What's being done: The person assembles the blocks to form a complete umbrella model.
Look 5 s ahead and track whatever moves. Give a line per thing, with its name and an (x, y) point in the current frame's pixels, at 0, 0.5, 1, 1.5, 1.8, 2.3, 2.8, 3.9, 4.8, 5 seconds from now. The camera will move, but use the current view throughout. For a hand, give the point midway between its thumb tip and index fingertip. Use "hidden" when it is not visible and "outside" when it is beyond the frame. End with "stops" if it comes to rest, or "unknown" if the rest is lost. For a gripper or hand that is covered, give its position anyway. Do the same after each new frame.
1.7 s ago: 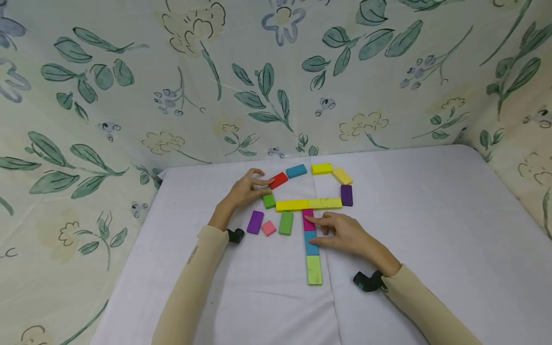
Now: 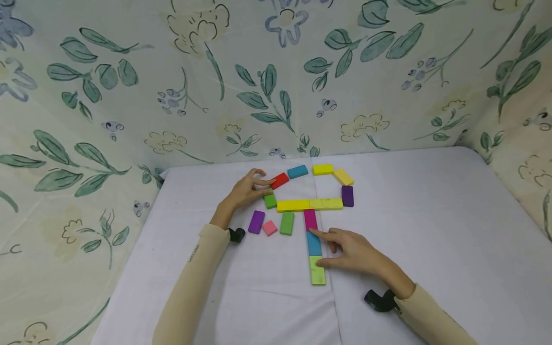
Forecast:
long green block: (287, 223) (287, 223) (287, 223) (286, 225) (285, 226) (290, 220) (304, 238) (303, 285) stops
right hand: (318, 249) (319, 239) (297, 217) (290, 223) (289, 225) (294, 221) (309, 241) (305, 291) stops

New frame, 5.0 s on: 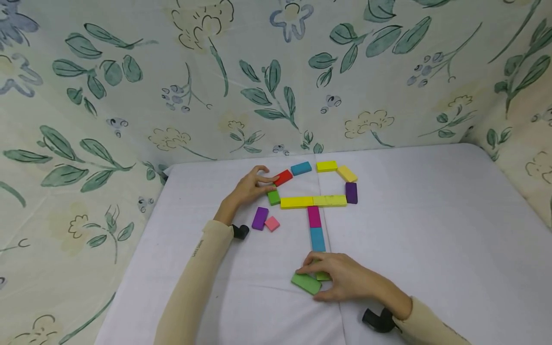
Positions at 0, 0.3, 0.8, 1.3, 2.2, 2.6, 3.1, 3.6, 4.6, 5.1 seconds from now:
right hand: (309, 290) (305, 289) (306, 289) (319, 277) (319, 282) (318, 284) (316, 292) (314, 290) (319, 293) (318, 282)

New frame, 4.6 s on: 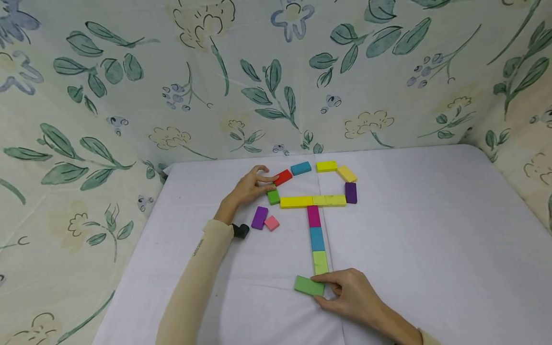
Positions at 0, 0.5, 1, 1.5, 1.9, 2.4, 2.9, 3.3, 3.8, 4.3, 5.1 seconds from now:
left hand: (281, 183) (281, 182) (281, 182) (281, 183) (290, 174) (306, 169) (310, 169) (301, 169) (292, 176) (293, 176) (276, 196)
right hand: (319, 293) (318, 282) stops

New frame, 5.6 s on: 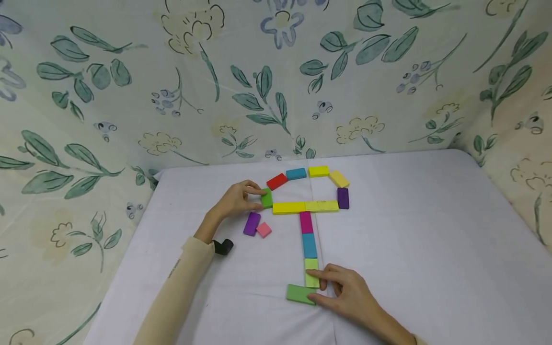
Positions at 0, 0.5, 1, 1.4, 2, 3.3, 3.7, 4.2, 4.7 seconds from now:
bright purple block: (252, 224) (252, 224) (251, 225) (250, 226) (262, 261) (265, 270) (268, 271) (267, 277) (273, 280)
left hand: (269, 200) (260, 216) (257, 227) (255, 228) (268, 263) (271, 269) (270, 268) (268, 275) (275, 277)

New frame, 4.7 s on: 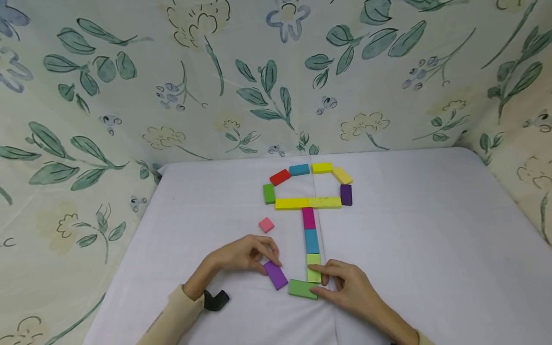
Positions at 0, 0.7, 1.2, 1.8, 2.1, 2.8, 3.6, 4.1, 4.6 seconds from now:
small pink square block: (267, 224) (267, 224) (267, 224) (266, 223) (266, 223) (265, 224) (261, 248) (263, 252) (265, 254)
left hand: (278, 272) (279, 267) (269, 224) (272, 226) (271, 225) (270, 225) (266, 248) (268, 253) (270, 254)

